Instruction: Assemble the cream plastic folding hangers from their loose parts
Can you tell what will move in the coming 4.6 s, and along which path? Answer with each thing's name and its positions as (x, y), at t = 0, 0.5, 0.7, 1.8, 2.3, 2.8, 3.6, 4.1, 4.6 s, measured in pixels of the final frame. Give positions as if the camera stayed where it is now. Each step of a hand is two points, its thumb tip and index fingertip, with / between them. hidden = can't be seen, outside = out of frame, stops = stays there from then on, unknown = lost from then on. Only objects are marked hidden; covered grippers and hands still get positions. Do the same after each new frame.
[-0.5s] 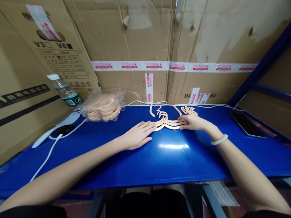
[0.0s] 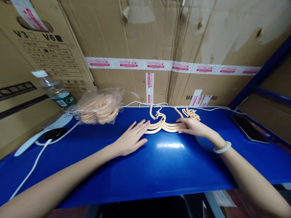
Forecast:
cream plastic hanger arm: (151, 113) (152, 115) (152, 115) (157, 123) (144, 132) (142, 140) (143, 134) (144, 131) (144, 130)
cream plastic hanger hook: (159, 110) (159, 109) (157, 109) (169, 113) (174, 124) (166, 126) (169, 129) (162, 127) (160, 125)
left hand: (146, 139)/(151, 125) (147, 117)/(153, 116) (150, 118)/(155, 118) (156, 135)/(158, 130) (156, 138)/(151, 136) (155, 138)/(151, 142) (156, 139)/(152, 136) stops
right hand: (179, 130)/(176, 123) (164, 110)/(158, 109) (159, 111)/(157, 112) (170, 122)/(168, 120) (163, 132)/(164, 130) (161, 135)/(161, 135) (159, 135)/(162, 137) (174, 120)/(169, 116) (181, 114)/(179, 114)

